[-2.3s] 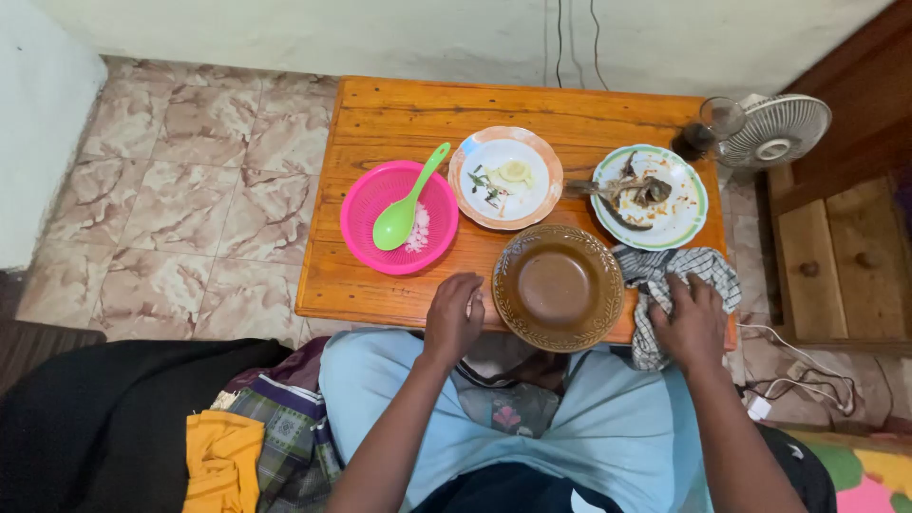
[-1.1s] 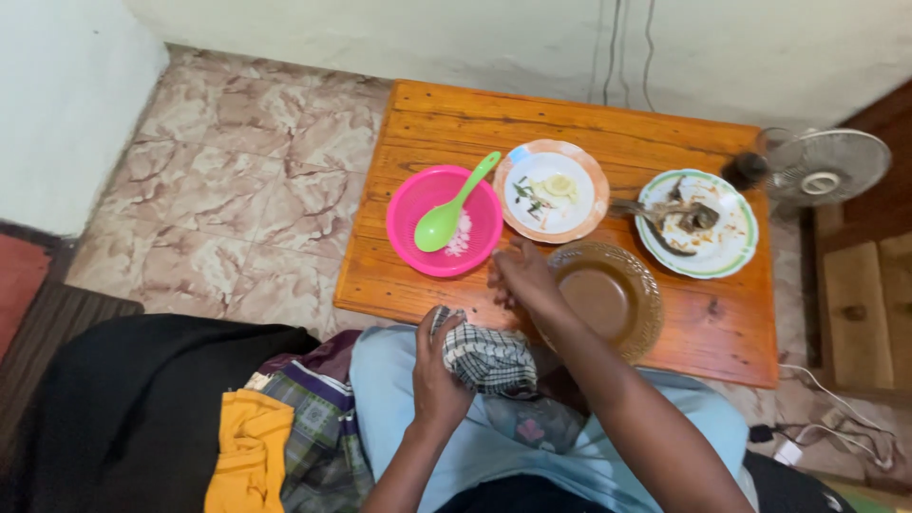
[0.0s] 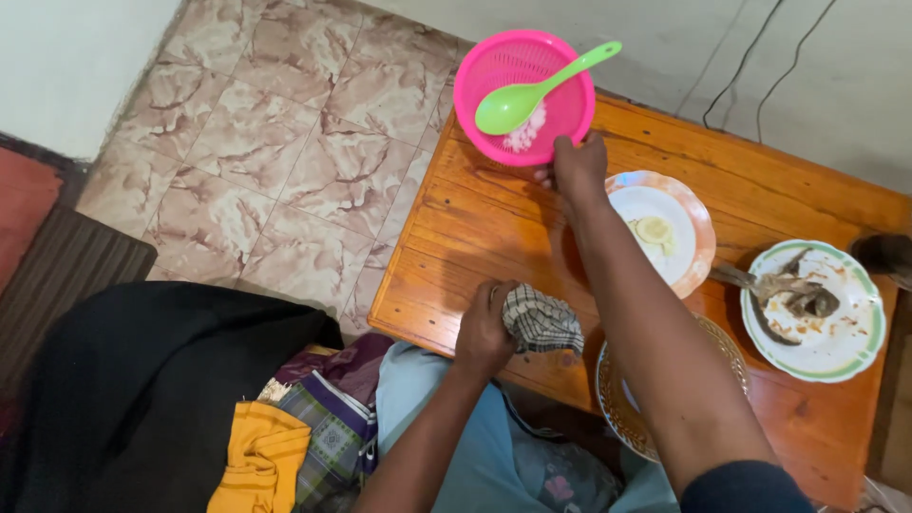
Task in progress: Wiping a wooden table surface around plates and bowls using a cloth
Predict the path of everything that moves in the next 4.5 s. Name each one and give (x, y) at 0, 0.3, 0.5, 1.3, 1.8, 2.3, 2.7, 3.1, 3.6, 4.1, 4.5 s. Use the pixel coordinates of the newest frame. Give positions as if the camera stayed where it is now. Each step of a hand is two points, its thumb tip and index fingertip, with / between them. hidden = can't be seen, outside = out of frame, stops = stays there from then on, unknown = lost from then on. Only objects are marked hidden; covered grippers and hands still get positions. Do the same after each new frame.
checkered cloth: (540, 319) (540, 324) (540, 326) (547, 325) (534, 304) (544, 318) (539, 318) (542, 317) (522, 305) (513, 308) (486, 289)
pink rice basket with green spoon: (524, 97) (523, 64) (512, 64) (501, 71) (501, 71) (493, 71) (495, 79) (502, 80) (502, 72) stops
left hand: (515, 327)/(514, 282) (525, 331)/(515, 287) (526, 334)/(515, 288) (527, 334)/(521, 285) (528, 322)/(522, 273) (521, 328)/(517, 283) (506, 327)/(511, 281) (511, 327)/(515, 278) (527, 324)/(510, 278) (499, 352)/(479, 275) (551, 305)/(530, 254)
right hand: (560, 139)/(566, 136) (555, 106)/(557, 105) (543, 104)/(537, 107) (546, 112)/(561, 115) (553, 286)/(562, 254) (512, 157)/(517, 146) (527, 153)/(526, 138) (526, 150)/(527, 137) (521, 331)/(533, 280) (560, 388)/(556, 341) (761, 441)/(783, 422)

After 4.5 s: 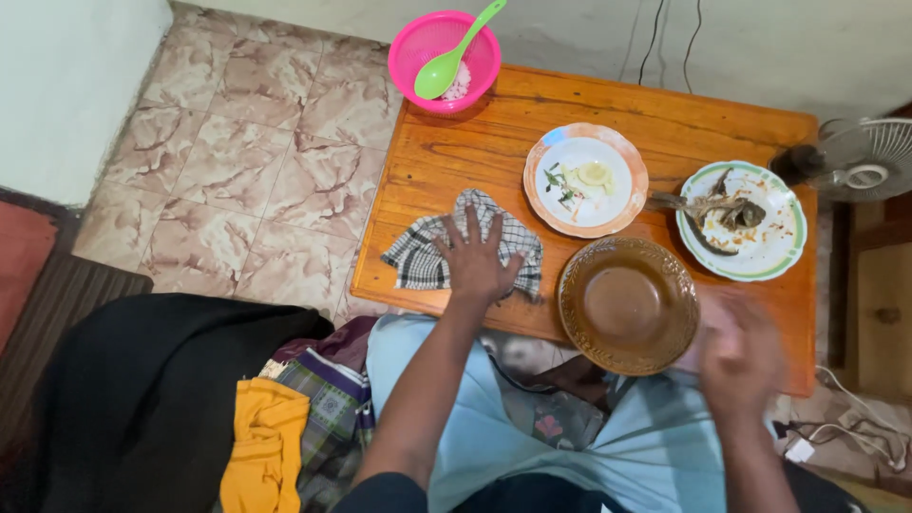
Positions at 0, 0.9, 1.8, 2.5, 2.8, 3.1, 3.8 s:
checkered cloth: (463, 249) (438, 163) (429, 202) (470, 251) (396, 227) (417, 225) (458, 261)
left hand: (522, 253)/(497, 213) (478, 165)/(469, 128) (475, 200)/(463, 163) (505, 271)/(507, 229) (419, 226)/(402, 193) (450, 222)/(429, 188) (499, 273)/(490, 233)
right hand: (713, 325)/(727, 303) (741, 324)/(759, 320) (736, 324)/(757, 321) (735, 322)/(755, 319) (735, 312)/(756, 314) (734, 310)/(756, 315) (735, 309)/(764, 308)

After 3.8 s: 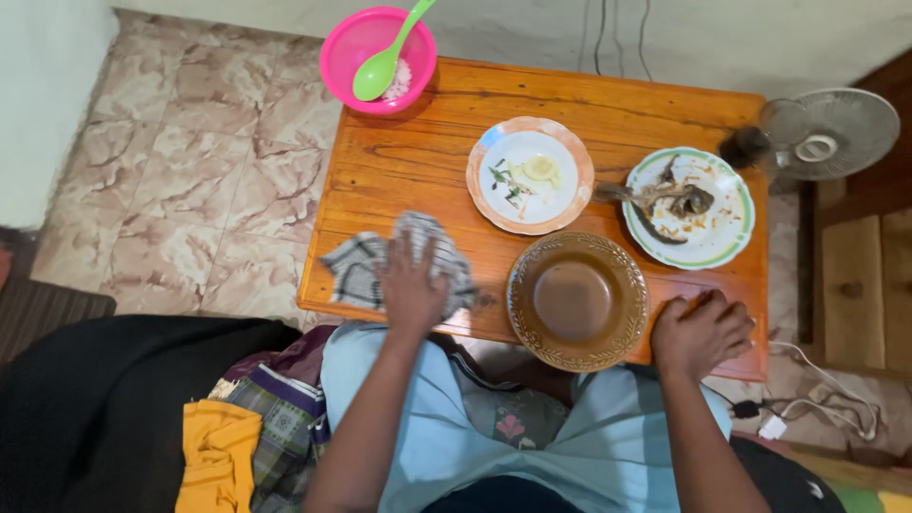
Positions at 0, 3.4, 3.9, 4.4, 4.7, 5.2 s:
checkered cloth: (402, 266) (369, 249) (371, 251) (373, 255) (425, 260) (411, 208)
left hand: (444, 277)/(433, 237) (409, 245)/(391, 213) (409, 243)/(391, 213) (414, 248)/(394, 217) (474, 272)/(459, 231) (455, 214)/(445, 178)

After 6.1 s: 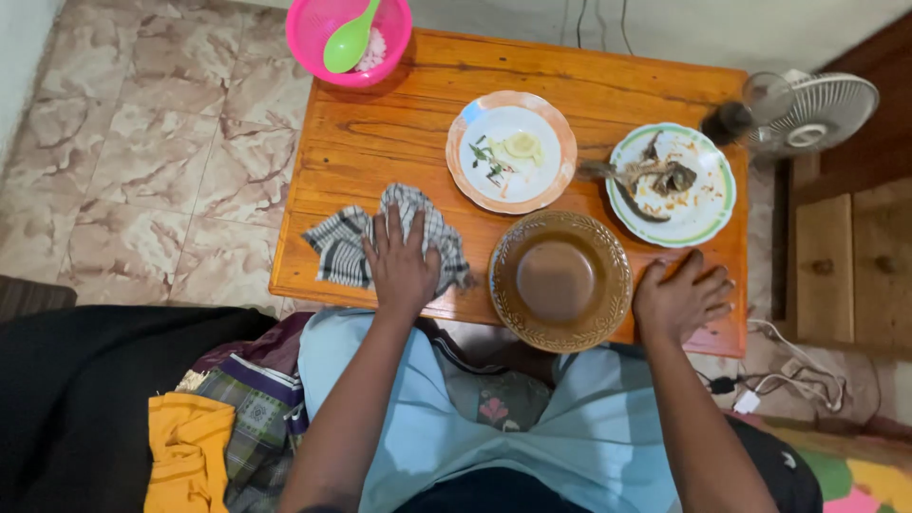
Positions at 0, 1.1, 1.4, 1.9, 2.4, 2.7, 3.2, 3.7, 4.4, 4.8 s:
checkered cloth: (389, 242) (387, 168) (392, 205) (406, 269) (411, 213) (413, 225) (405, 280) (310, 243) (379, 243) (383, 251)
left hand: (432, 247)/(419, 210) (433, 171)/(419, 136) (433, 210)/(421, 174) (459, 278)/(440, 236) (457, 217)/(444, 179) (463, 230)/(447, 190) (451, 291)/(444, 248) (330, 221)/(295, 197) (429, 242)/(411, 206) (432, 255)/(417, 219)
right hand: (661, 261)/(699, 252) (662, 262)/(706, 251) (665, 257)/(706, 247) (667, 257)/(709, 247) (666, 258)/(705, 247) (661, 261)/(705, 250) (667, 259)/(704, 252) (663, 260)/(703, 249) (664, 262)/(703, 253) (694, 285)/(703, 277)

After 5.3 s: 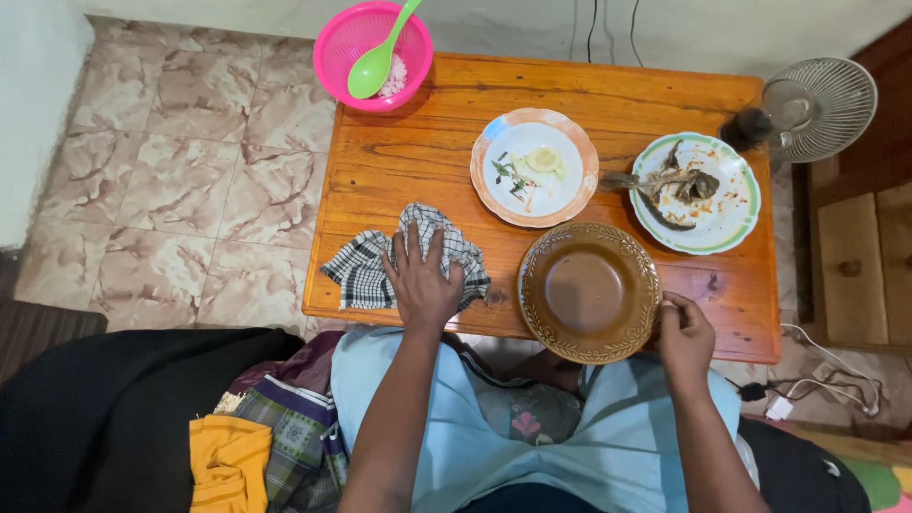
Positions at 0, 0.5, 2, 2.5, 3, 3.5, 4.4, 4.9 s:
checkered cloth: (405, 262) (404, 262) (437, 271) (450, 261) (453, 255) (465, 260) (560, 246) (549, 260)
brown glass plate: (589, 292) (590, 290) (584, 290) (587, 287) (591, 287) (626, 306) (703, 316) (701, 302)
left hand: (452, 263)/(437, 229) (455, 262)/(440, 228) (504, 300)/(503, 257) (517, 298)/(520, 257) (520, 290)/(525, 249) (531, 294)/(532, 250) (641, 280)/(643, 243) (622, 332)/(619, 298)
right hand: (669, 304)/(662, 296) (659, 302)/(647, 300) (659, 305)/(644, 305) (659, 305)/(643, 305) (643, 313)/(632, 315) (683, 338)/(671, 336) (764, 369)/(753, 354) (767, 358)/(754, 339)

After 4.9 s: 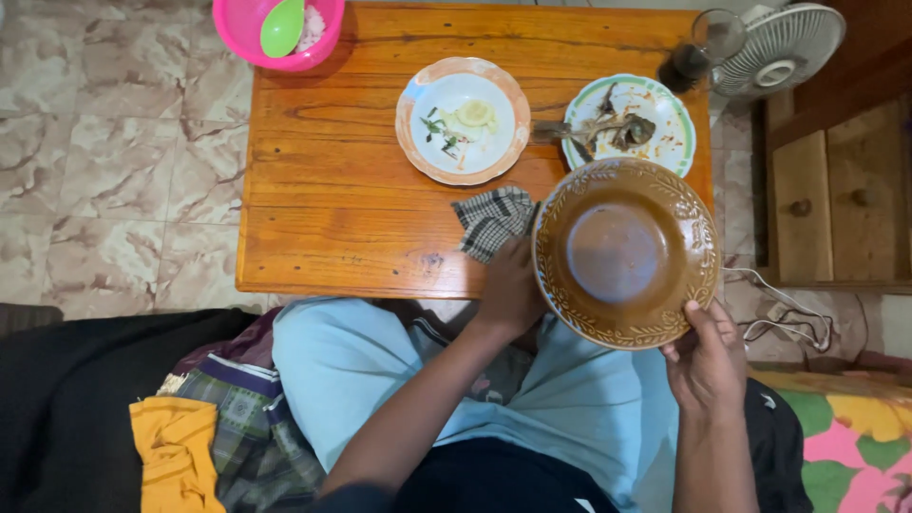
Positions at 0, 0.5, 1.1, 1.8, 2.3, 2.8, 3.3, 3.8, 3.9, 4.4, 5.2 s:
checkered cloth: (499, 222) (558, 234) stops
brown glass plate: (626, 252) (496, 209) (393, 85) (412, 35) (424, 20) (419, 15) (416, 20) (414, 25) stops
orange-rimmed white plate: (462, 121) (462, 121) (468, 124) (461, 124) (473, 128) (476, 129) stops
left hand: (561, 288)/(558, 255) (446, 269)/(444, 243) (364, 146)/(364, 131) (380, 88)/(382, 77) (390, 60)/(391, 49) (389, 52)/(391, 45) (388, 58)/(390, 52) (386, 65)/(386, 56) (386, 66)/(387, 58) (385, 70)/(388, 65) (384, 71)/(377, 83)
right hand: (693, 304)/(682, 286) (570, 247)/(561, 251) (502, 164)/(496, 166) (504, 165)/(500, 165) (516, 171)/(512, 168) (523, 173)/(519, 172) (524, 173)/(518, 170) (523, 174)/(519, 171) (523, 173)/(518, 173) (523, 173)/(518, 172) (532, 180)/(541, 172)

